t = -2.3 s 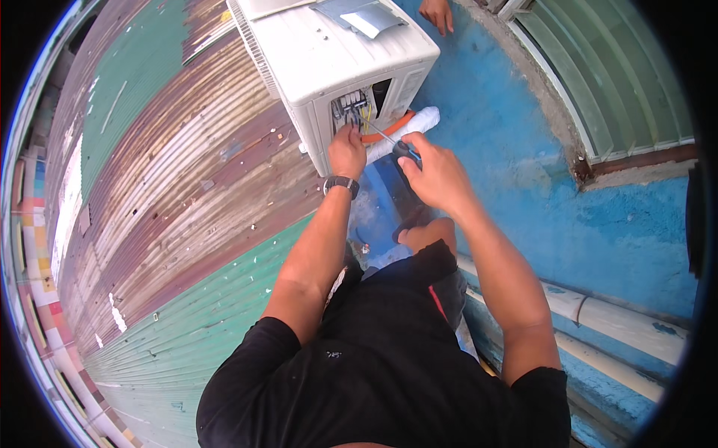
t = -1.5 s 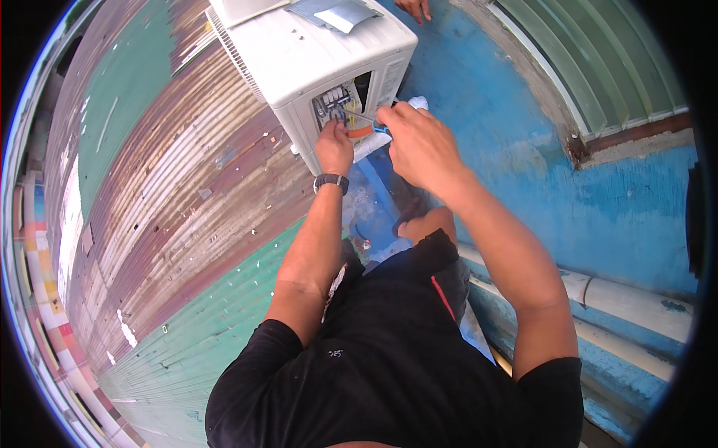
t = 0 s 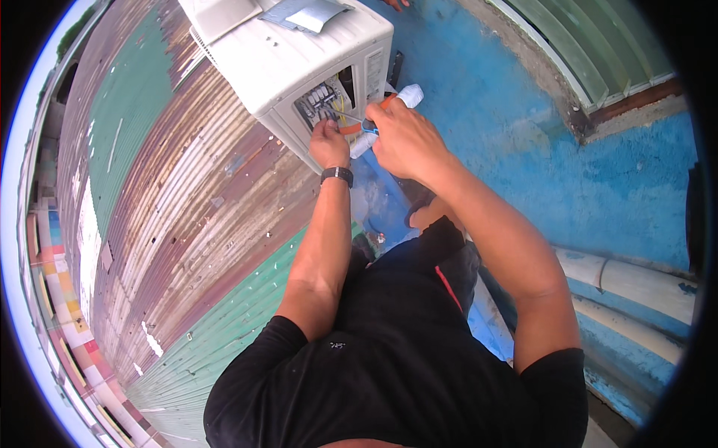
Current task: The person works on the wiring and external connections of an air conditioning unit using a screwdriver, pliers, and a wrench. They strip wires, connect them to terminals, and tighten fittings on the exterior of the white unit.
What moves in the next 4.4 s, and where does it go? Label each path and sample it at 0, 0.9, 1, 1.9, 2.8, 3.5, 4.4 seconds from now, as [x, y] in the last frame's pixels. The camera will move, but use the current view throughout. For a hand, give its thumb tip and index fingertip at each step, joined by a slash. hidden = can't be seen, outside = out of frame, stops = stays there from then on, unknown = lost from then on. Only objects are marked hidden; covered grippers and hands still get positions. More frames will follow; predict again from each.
blue-handled screwdriver: [366, 123] [369, 123] [368, 125] [363, 118] [348, 113] [356, 113] [364, 117]
orange conduit with wires: [350, 129] [355, 128] [353, 129] [358, 127] [360, 124] stops
right hand: [383, 140]/[379, 118] [383, 135]/[378, 113] [384, 140]/[382, 119] [378, 132]/[375, 116] [376, 136]/[363, 121] [381, 129]/[364, 119] [373, 112]/[372, 114]

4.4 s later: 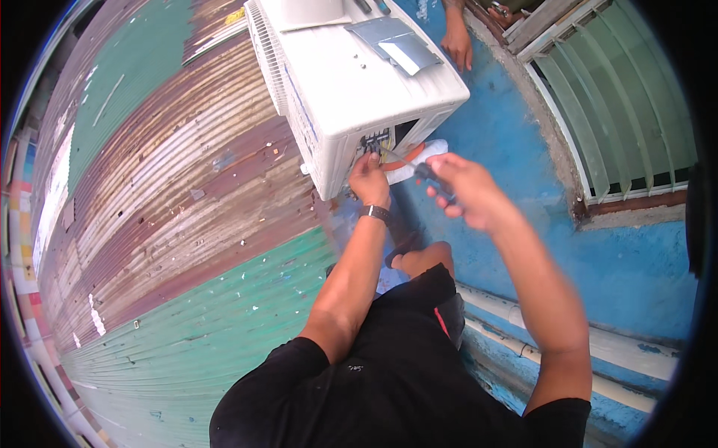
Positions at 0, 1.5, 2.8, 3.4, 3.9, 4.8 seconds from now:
blue-handled screwdriver: [421, 170] [414, 178] [400, 177] [458, 244] [470, 267] [471, 288]
orange conduit with wires: [395, 165] [396, 164] [414, 153] [386, 163] stops
left hand: [374, 154]/[373, 152] [376, 156]/[376, 155] [365, 163]/[369, 166] [357, 154]/[358, 165] [351, 154]/[352, 161] [365, 170]/[364, 179]
right hand: [433, 170]/[428, 170] [423, 184]/[425, 181] [408, 194]/[409, 180] [460, 252]/[458, 247] [466, 273]/[470, 271] [470, 292]/[473, 291]

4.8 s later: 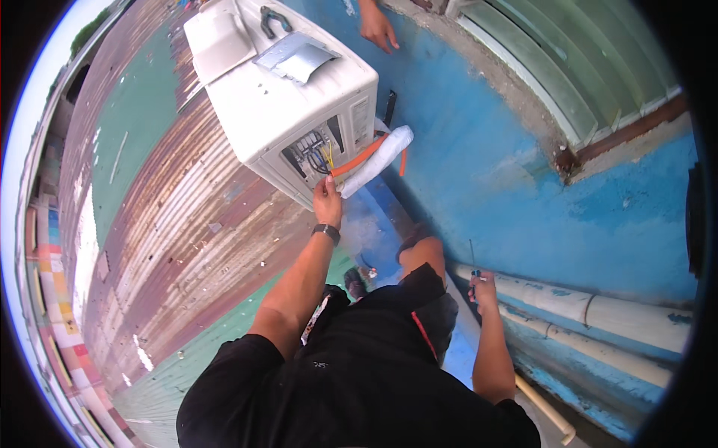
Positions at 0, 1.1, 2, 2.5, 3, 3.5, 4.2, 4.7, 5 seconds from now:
blue-handled screwdriver: [475, 272] [397, 203] [427, 46] [412, 15] [353, 36] [327, 31] [428, 193] [408, 210] [396, 192]
grey metal cover plate: [296, 57] [296, 57] [296, 57] [296, 57] [296, 57] [292, 49] [394, 172] [362, 197] [346, 186]
orange conduit with wires: [352, 164] [366, 166] [376, 151] stops
left hand: [329, 176]/[334, 185] [347, 174]/[338, 184] [192, 80]/[198, 82] [266, 72]/[264, 65] [249, 87]/[249, 78] [247, 87]/[249, 82] [321, 230]/[325, 226] [340, 216]/[344, 217] [328, 204]/[327, 211]
right hand: [473, 277]/[478, 275] [393, 202]/[392, 203] [422, 56]/[430, 43] [408, 27]/[419, 18] [334, 51]/[356, 40] [305, 64]/[335, 32] [415, 197]/[423, 186] [392, 225]/[399, 206] [374, 209]/[388, 188]

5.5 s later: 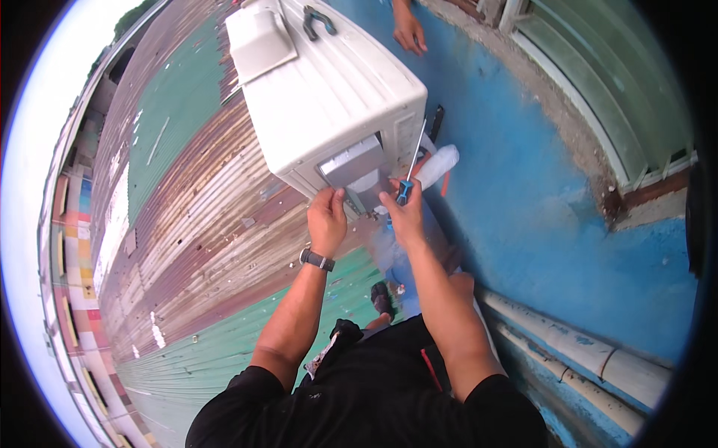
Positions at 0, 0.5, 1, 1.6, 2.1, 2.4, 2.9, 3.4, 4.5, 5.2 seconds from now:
blue-handled screwdriver: [406, 184] [393, 179] [382, 183] [387, 182] [381, 178] [384, 180] [387, 180] [385, 181] [409, 172] [409, 174]
grey metal cover plate: [358, 172] [342, 174] [343, 168] [350, 163] [347, 162] [342, 164] [344, 165] [343, 166] [369, 161] [369, 161]
left hand: [342, 191]/[338, 199] [324, 194]/[323, 200] [327, 188]/[325, 195] [333, 181]/[329, 187] [329, 182]/[319, 190] [342, 191]/[338, 202] [343, 191]/[346, 201] [343, 193]/[346, 198] [375, 181]/[377, 181] [370, 182]/[370, 186]
right hand: [382, 195]/[399, 180] [365, 187]/[387, 174] [355, 189]/[383, 181] [360, 180]/[379, 178] [357, 178]/[375, 177] [357, 180]/[368, 183] [362, 180]/[369, 182] [362, 182]/[371, 183] [390, 168]/[395, 167] [387, 172]/[399, 161]

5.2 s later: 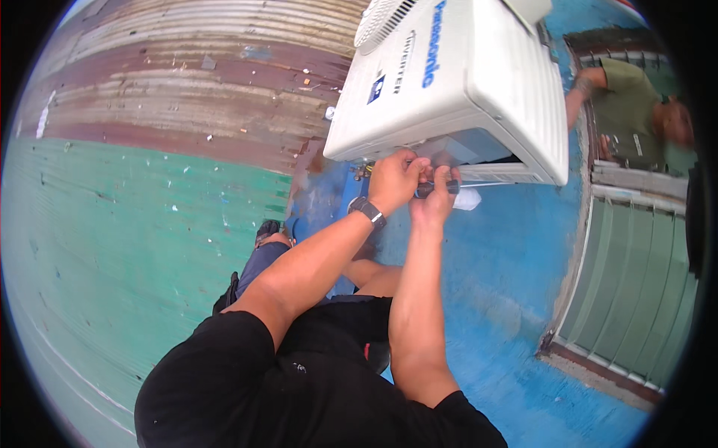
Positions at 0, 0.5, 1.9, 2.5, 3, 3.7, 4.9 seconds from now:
blue-handled screwdriver: [452, 186] [445, 177] [407, 277] [414, 284] [414, 264] [424, 238] [442, 239]
left hand: [428, 161]/[415, 159] [421, 146]/[396, 149] [401, 192]/[403, 196] [416, 190]/[420, 192] [427, 178]/[431, 180] [434, 159]/[440, 162] [435, 173]/[440, 178]
right hand: [441, 167]/[451, 166] [432, 155]/[439, 159] [402, 291]/[423, 268] [409, 298]/[420, 276] [410, 275]/[419, 263] [419, 249]/[424, 243] [451, 249]/[438, 242]

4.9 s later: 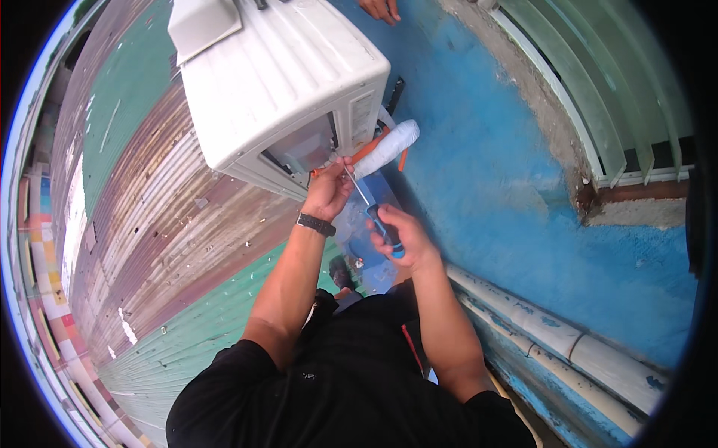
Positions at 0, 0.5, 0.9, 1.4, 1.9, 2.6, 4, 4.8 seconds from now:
blue-handled screwdriver: [371, 208] [371, 208] [371, 207] [373, 208] [368, 203] [371, 204] [350, 246] [339, 232]
left hand: [340, 161]/[348, 159] [346, 160]/[356, 160] [347, 154]/[352, 162] [344, 159]/[349, 161] [313, 194]/[323, 195] [313, 186]/[318, 182] [303, 186]/[310, 183] [300, 170]/[307, 168]
right hand: [383, 210]/[374, 211] [388, 217]/[380, 215] [385, 220]/[375, 219] [378, 223]/[380, 220] [386, 215]/[380, 212] [386, 214]/[381, 212] [358, 254]/[358, 243] [342, 243]/[347, 232]

